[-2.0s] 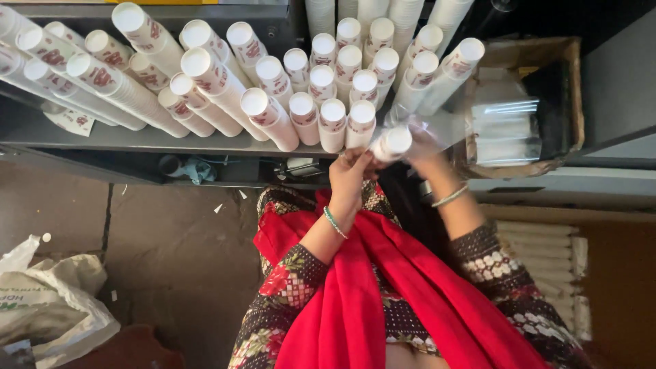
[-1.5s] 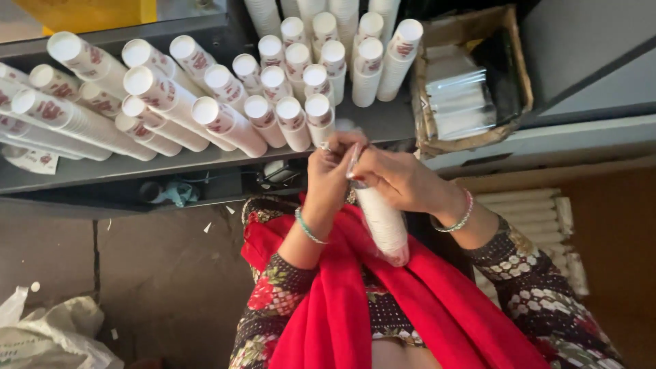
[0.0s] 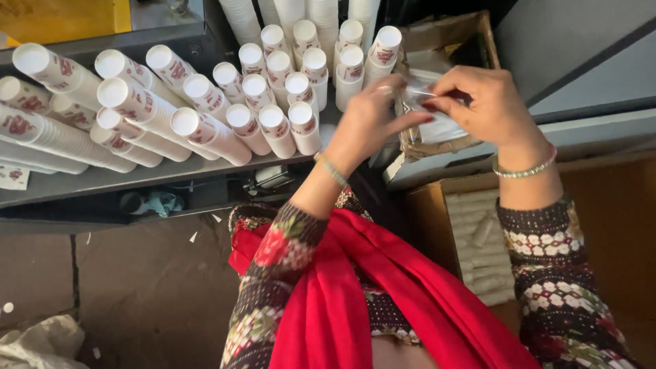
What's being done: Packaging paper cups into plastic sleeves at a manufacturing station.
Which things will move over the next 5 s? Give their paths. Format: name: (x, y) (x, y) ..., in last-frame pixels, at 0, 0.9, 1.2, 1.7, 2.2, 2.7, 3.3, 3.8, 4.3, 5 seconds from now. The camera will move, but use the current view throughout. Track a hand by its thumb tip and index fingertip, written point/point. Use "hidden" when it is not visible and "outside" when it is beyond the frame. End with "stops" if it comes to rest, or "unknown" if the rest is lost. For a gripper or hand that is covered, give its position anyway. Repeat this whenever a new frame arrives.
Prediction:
stack of white printed paper cups: (304, 129) (304, 129) (304, 129) (318, 142) (352, 206) (386, 210) hidden hidden hidden hidden
stack of white printed paper cups: (350, 78) (350, 78) (350, 78) (350, 78) (350, 78) (350, 78) (350, 78) (350, 78) (350, 78) (341, 107)
clear plastic sleeve: (420, 94) (422, 185) (456, 242) (367, 151) (357, 213) (386, 209) hidden hidden hidden hidden
clear plastic sleeve: hidden hidden hidden hidden hidden hidden (434, 107) (449, 92) (363, 189) (356, 219)
left hand: (423, 114)/(403, 83) (347, 163)/(351, 156) (367, 192)/(357, 192) (304, 147)/(306, 146) (319, 139)/(318, 134) (386, 185)/(383, 171) (345, 149)/(347, 153) (424, 110)/(427, 104) (330, 148)/(332, 160) (340, 197)/(341, 194)
right hand: (428, 102)/(434, 96) (377, 173)/(377, 171) (356, 178)/(365, 176) (332, 116)/(332, 118) (333, 149)/(328, 148) (397, 210)/(399, 191) (431, 79)/(434, 71) (495, 84)/(498, 83) (371, 121)/(373, 118) (347, 100)/(358, 89)

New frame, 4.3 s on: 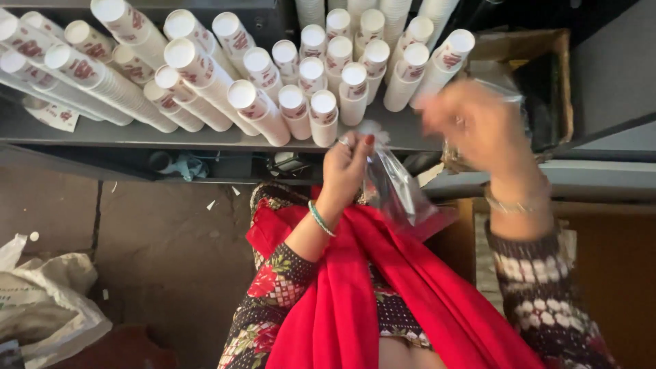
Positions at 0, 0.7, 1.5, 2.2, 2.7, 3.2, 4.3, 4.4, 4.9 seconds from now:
stack of white printed paper cups: (406, 78) (391, 98) (353, 132) (353, 132) (360, 160) (388, 202) hidden hidden hidden
clear plastic sleeve: (398, 187) (384, 216) (375, 229) (376, 217) (359, 151) (388, 198) hidden hidden hidden
clear plastic sleeve: hidden hidden hidden hidden hidden hidden (492, 107) (488, 119) (423, 161)
left hand: (371, 139)/(370, 151) (371, 191)/(373, 188) (379, 192)/(381, 172) (377, 201)/(379, 192) (338, 161)/(339, 160) (380, 167)/(388, 158) (387, 137)/(386, 142) (424, 109)/(418, 91) (375, 136)/(377, 136)
right hand: (428, 117)/(430, 114) (399, 92)/(413, 81) (383, 201)/(381, 185) (376, 162)/(379, 163) (359, 145)/(364, 142) (398, 149)/(400, 144) (490, 76)/(501, 71) (479, 96)/(488, 85) (492, 173)/(488, 173)

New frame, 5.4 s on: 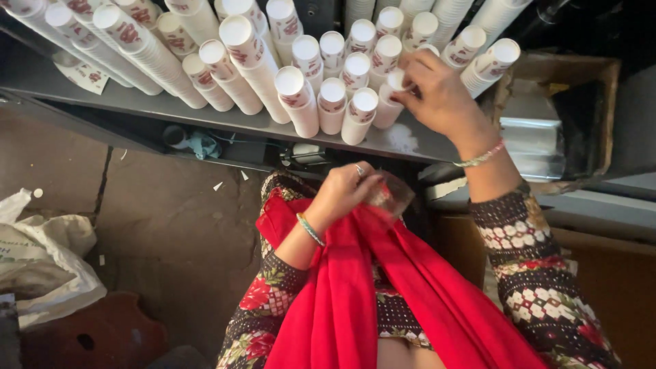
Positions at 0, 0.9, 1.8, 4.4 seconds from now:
stack of white printed paper cups: (391, 100) (395, 128) (396, 131) hidden
clear plastic sleeve: (390, 197) (393, 227) (438, 120) hidden
left hand: (377, 178)/(370, 178) (390, 183)/(396, 171) (373, 133)/(375, 134) (449, 113)/(442, 111)
right hand: (391, 97)/(399, 73) (419, 212)/(420, 210) (407, 113)/(406, 106) unknown

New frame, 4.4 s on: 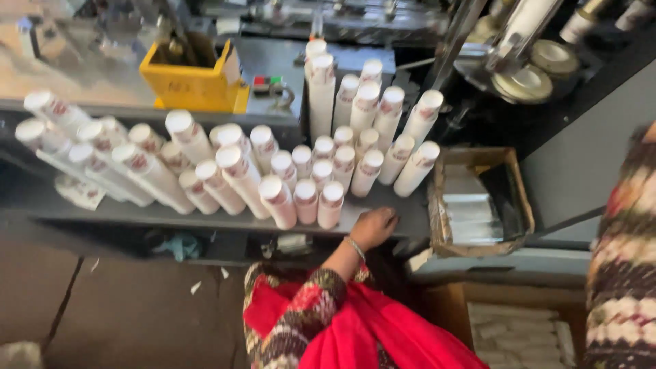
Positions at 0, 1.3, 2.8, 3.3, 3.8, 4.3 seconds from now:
stack of white printed paper cups: hidden (386, 186) (417, 160) (356, 213) (359, 208) (356, 207)
stack of white printed paper cups: hidden (339, 211) (352, 197) (370, 193) stops
left hand: (397, 220)/(391, 218) (348, 234)/(341, 228) (372, 199)/(376, 221) (329, 231)/(329, 233) (348, 222)/(349, 235) (363, 222)/(359, 241)

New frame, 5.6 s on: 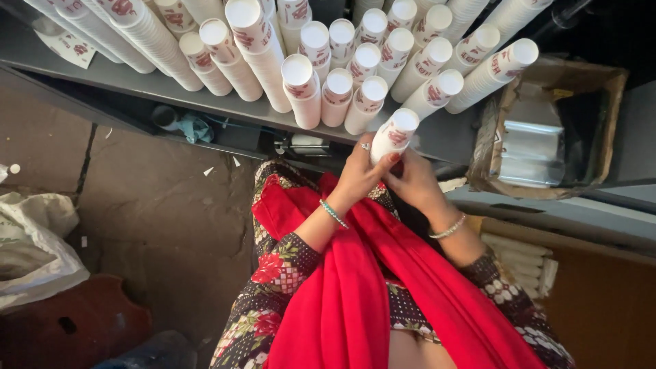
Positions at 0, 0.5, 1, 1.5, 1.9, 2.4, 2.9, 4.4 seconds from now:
stack of white printed paper cups: (393, 137) (429, 147) (423, 156) (440, 153) (442, 153) (438, 159) (460, 157) (407, 135)
left hand: (394, 155)/(384, 136) (412, 176)/(396, 154) (408, 181)/(397, 146) (407, 184)/(397, 143) (403, 185)/(396, 144) (406, 187)/(398, 147) (408, 189)/(402, 146) (400, 151)/(397, 123)
right hand: (381, 170)/(388, 146) (437, 159)/(439, 129) (434, 168)/(435, 136) (443, 174)/(453, 133) (452, 171)/(457, 128) (438, 180)/(450, 139) (443, 179)/(457, 137) (422, 146)/(428, 121)

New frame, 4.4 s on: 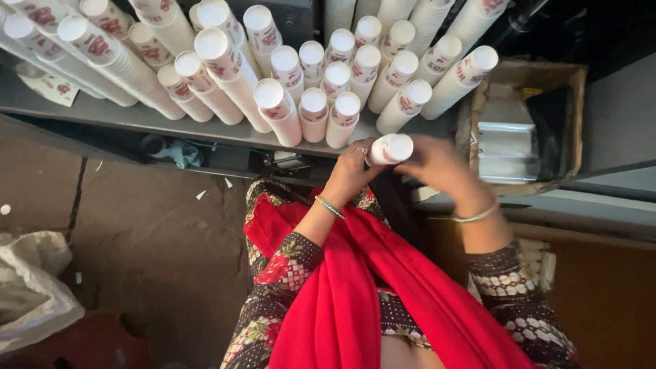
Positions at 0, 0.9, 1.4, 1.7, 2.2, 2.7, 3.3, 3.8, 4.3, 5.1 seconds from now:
stack of white printed paper cups: (343, 120) (343, 120) (339, 113) (369, 115) (374, 128) (376, 132) (372, 138) (377, 128) stops
stack of white printed paper cups: (387, 151) (387, 140) (350, 150) (341, 135) (347, 130) (353, 124) (349, 120) stops
clear plastic sleeve: hidden hidden hidden hidden hidden hidden hidden (490, 138) (513, 124) (459, 156)
left hand: (383, 167)/(377, 140) (381, 163)/(376, 138) (350, 166)/(339, 141) (342, 152)/(329, 140) (332, 151)/(323, 151) (351, 145)/(358, 129) (350, 138)/(355, 122) (376, 177)/(381, 167) (472, 113)/(465, 99) (437, 167)/(414, 166)
right hand: (402, 160)/(405, 137) (391, 146)/(399, 130) (349, 117)/(354, 94) (369, 119)/(372, 92) (395, 124)/(400, 108) (367, 155)/(376, 134) (377, 161)/(386, 141) (499, 117)/(498, 115) (538, 120)/(544, 121) (476, 148)/(493, 132)

